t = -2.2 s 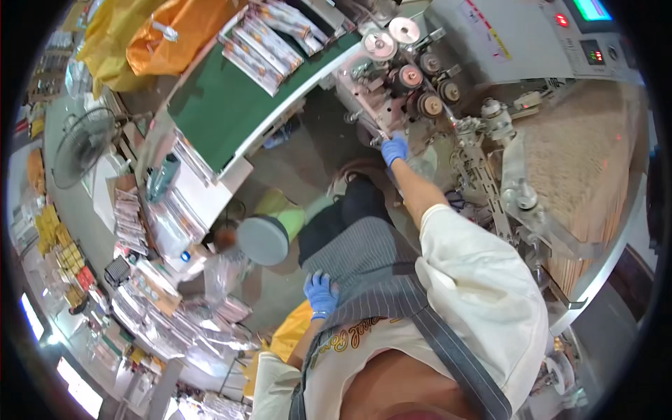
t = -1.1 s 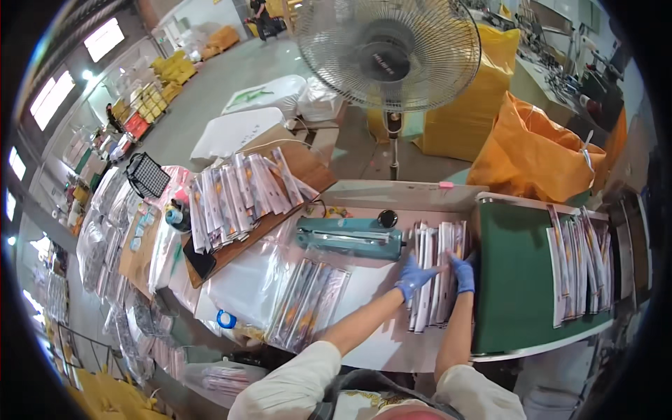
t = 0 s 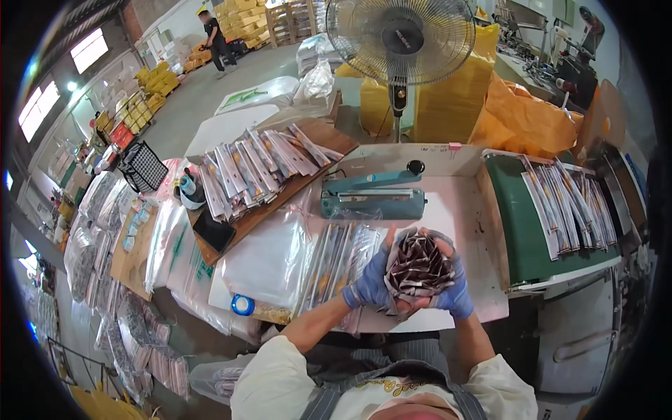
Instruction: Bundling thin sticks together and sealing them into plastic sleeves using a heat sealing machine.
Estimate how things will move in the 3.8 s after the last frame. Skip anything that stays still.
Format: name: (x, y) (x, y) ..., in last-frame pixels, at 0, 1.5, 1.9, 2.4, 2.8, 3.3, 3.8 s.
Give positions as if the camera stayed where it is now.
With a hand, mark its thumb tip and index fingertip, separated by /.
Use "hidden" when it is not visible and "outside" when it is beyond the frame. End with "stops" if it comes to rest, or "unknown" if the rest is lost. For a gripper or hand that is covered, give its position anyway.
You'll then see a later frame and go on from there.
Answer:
bundle of long stick packets: (419, 265) (349, 343) (355, 359) (374, 361) (393, 345) (408, 268) (402, 260)
clear plastic sleeve: (268, 257) (253, 276) (265, 277) (337, 277) (399, 295) (408, 260) (399, 246)
left hand: (408, 297)/(406, 233) (252, 287)/(256, 286) (311, 306)/(312, 283) (357, 321)/(374, 318) (373, 346)/(385, 350) (356, 231)/(358, 224) (418, 259)/(413, 243)
right hand: (416, 304)/(442, 236) (331, 293)/(327, 296) (343, 298)/(337, 300) (379, 298)/(375, 279) (416, 335)/(408, 329) (452, 262)/(456, 256) (420, 221)/(422, 215)

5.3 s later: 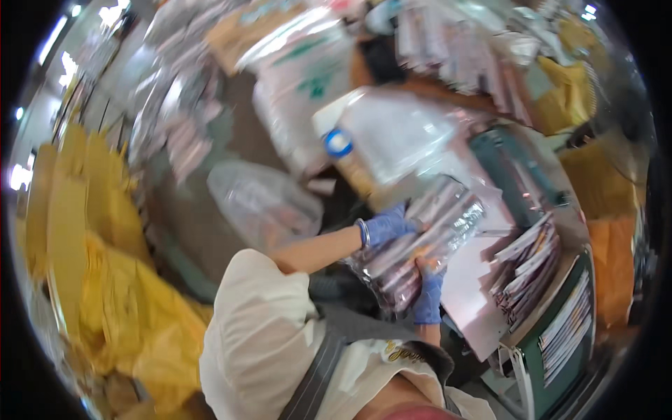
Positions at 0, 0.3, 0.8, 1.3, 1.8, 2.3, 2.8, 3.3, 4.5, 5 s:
bundle of long stick packets: (422, 239) (357, 212) (261, 223) hidden hidden hidden hidden hidden hidden hidden
clear plastic sleeve: (428, 231) (364, 195) (256, 215) hidden hidden hidden hidden hidden hidden hidden
clear sleeve filled with stick packets: (415, 250) (315, 236) (239, 236) hidden hidden hidden hidden hidden hidden hidden
large clear bag of packet bundles: (265, 205) (265, 205) (275, 236) (278, 236) (283, 230) (246, 245) (254, 295) (254, 321) (252, 306) (248, 306)
black and yellow handheld bag stitcher: hidden hidden hidden (283, 205) (283, 205) (283, 205) (283, 205) (283, 205) (293, 212) (221, 237)
left hand: (425, 227)/(411, 202) (305, 210)/(313, 187) (228, 214)/(240, 193) (229, 213)/(239, 190) (238, 183)/(237, 171) (189, 235)/(188, 236) (230, 327)/(225, 322) (243, 301)/(256, 305) (267, 265)/(263, 260) (266, 269)/(263, 262)
right hand: (417, 261)/(437, 249) (349, 272)/(385, 241) (283, 254)/(291, 211) (237, 213)/(241, 203) (340, 255)/(345, 250) (295, 232)/(298, 234) (250, 245)/(250, 245) (252, 302)/(252, 303) (295, 216)/(296, 206) (237, 247)/(229, 228)

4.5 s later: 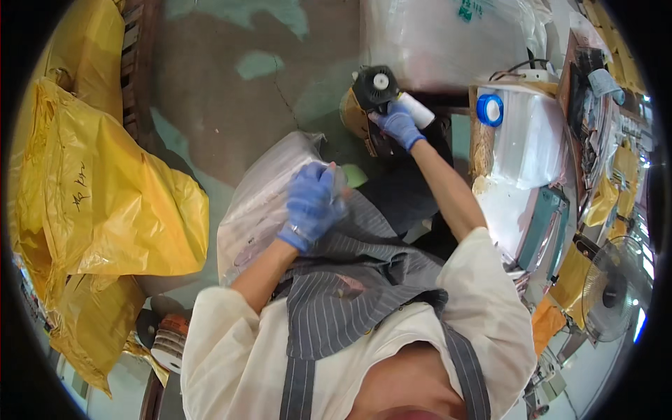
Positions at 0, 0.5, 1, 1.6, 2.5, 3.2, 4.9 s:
large clear bag of packet bundles: (268, 205) (259, 214) (276, 203) (256, 218) (232, 242) (262, 205) hidden
black and yellow handheld bag stitcher: (375, 108) (354, 153) (326, 152) (268, 190) (188, 261) (268, 192) (449, 171)
left hand: (339, 180)/(339, 172) (340, 188)/(344, 180) (282, 222)/(272, 205) (255, 233)/(252, 227) (197, 253)/(214, 229) (228, 228)/(236, 223) (509, 250)/(521, 241)
right hand: (372, 112)/(377, 101) (370, 184)/(370, 143) (332, 174)/(350, 174) (278, 211)/(288, 193) (190, 271)/(208, 265) (282, 239)/(286, 207) (518, 305)/(518, 314)

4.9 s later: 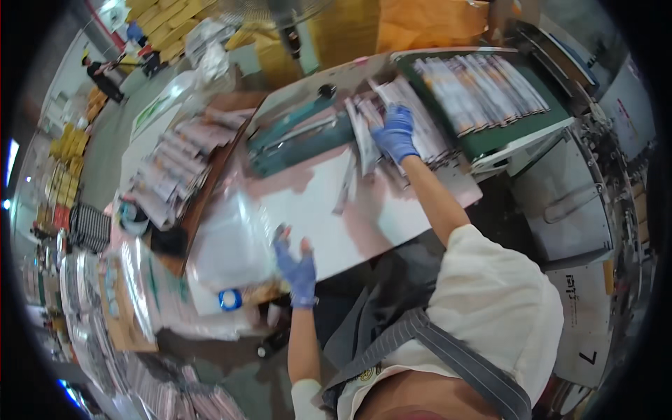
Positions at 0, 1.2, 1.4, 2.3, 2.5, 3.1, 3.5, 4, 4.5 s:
bundle of long stick packets: (386, 134) (317, 196) (321, 189) (331, 199) (357, 190) (355, 202) (355, 190) (354, 194) (362, 201)
left hand: (306, 240)/(291, 229) (333, 238)/(309, 197) (338, 211)/(310, 184) (309, 187)/(302, 184) (321, 190)/(313, 183) (339, 170)/(297, 167) (323, 151)/(284, 152) (309, 179)/(278, 188) (363, 198)/(332, 186)
right hand: (373, 120)/(385, 104) (343, 227)/(327, 150) (328, 197)/(327, 153) (610, 257)/(609, 269) (576, 190)/(584, 183) (395, 115)/(401, 91) (387, 124)/(400, 115) (391, 125)/(413, 117) (371, 188)/(387, 170)

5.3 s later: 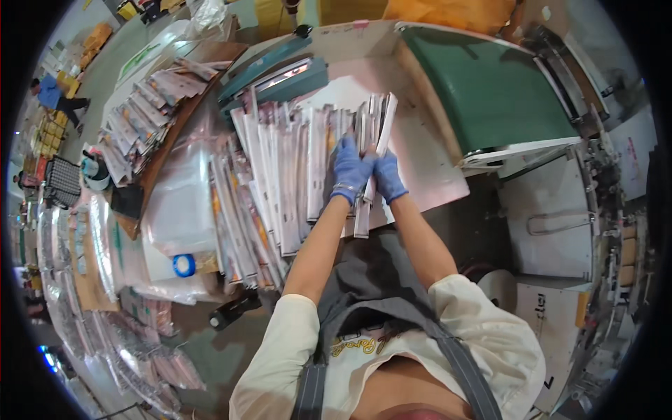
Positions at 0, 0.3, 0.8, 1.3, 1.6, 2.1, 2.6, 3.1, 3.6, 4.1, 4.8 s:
bundle of long stick packets: (368, 157) (362, 156) (358, 167) (351, 175) (356, 178) (350, 171) (358, 163) (358, 169) (359, 165) (359, 165) (352, 175)
left hand: (373, 148)/(352, 126) (371, 153)/(360, 140) (369, 158)/(350, 149) (356, 163)/(353, 160) (363, 163)/(358, 159) (363, 166)/(360, 156) (375, 160)/(375, 153) (377, 167)/(376, 160) (372, 168)/(373, 162) (375, 168)/(378, 170) (363, 161)/(355, 155)
right hand: (367, 145)/(367, 144) (369, 147)/(365, 153) (367, 148)/(363, 152) (398, 109)/(420, 101) (369, 153)/(373, 151) (361, 154)/(362, 156) (379, 174)/(388, 169) (407, 139)/(418, 132) (387, 143)/(392, 146) (381, 142)/(381, 139) (360, 146)/(356, 146)

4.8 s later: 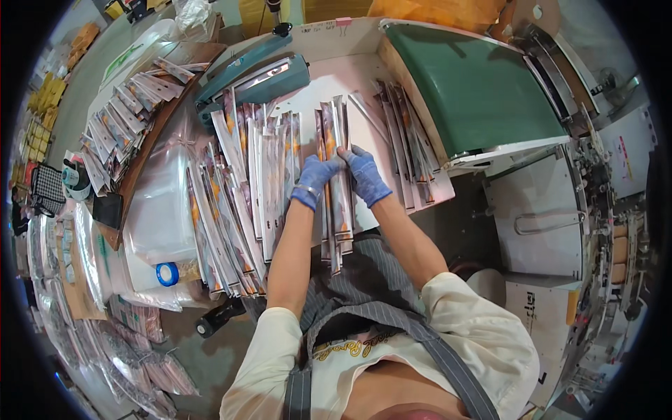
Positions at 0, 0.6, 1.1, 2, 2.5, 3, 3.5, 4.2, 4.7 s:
bundle of long stick packets: (335, 178) (334, 177) (335, 179) (339, 181) (342, 173) (334, 170) (331, 159) (306, 169) (311, 187)
left hand: (345, 163)/(338, 158) (345, 161)/(335, 154) (342, 163)/(333, 159) (341, 163)/(334, 154) (353, 152)/(347, 149) (343, 154)/(340, 151) (348, 157)/(347, 152) (316, 162)/(282, 143) (318, 169)/(310, 154)
right hand: (343, 148)/(339, 149) (360, 141)/(359, 144) (341, 144)/(353, 143) (346, 152)/(352, 141) (348, 141)/(354, 139) (371, 92)/(383, 79) (365, 105)/(377, 82) (310, 145)/(312, 147) (320, 149)/(319, 156)

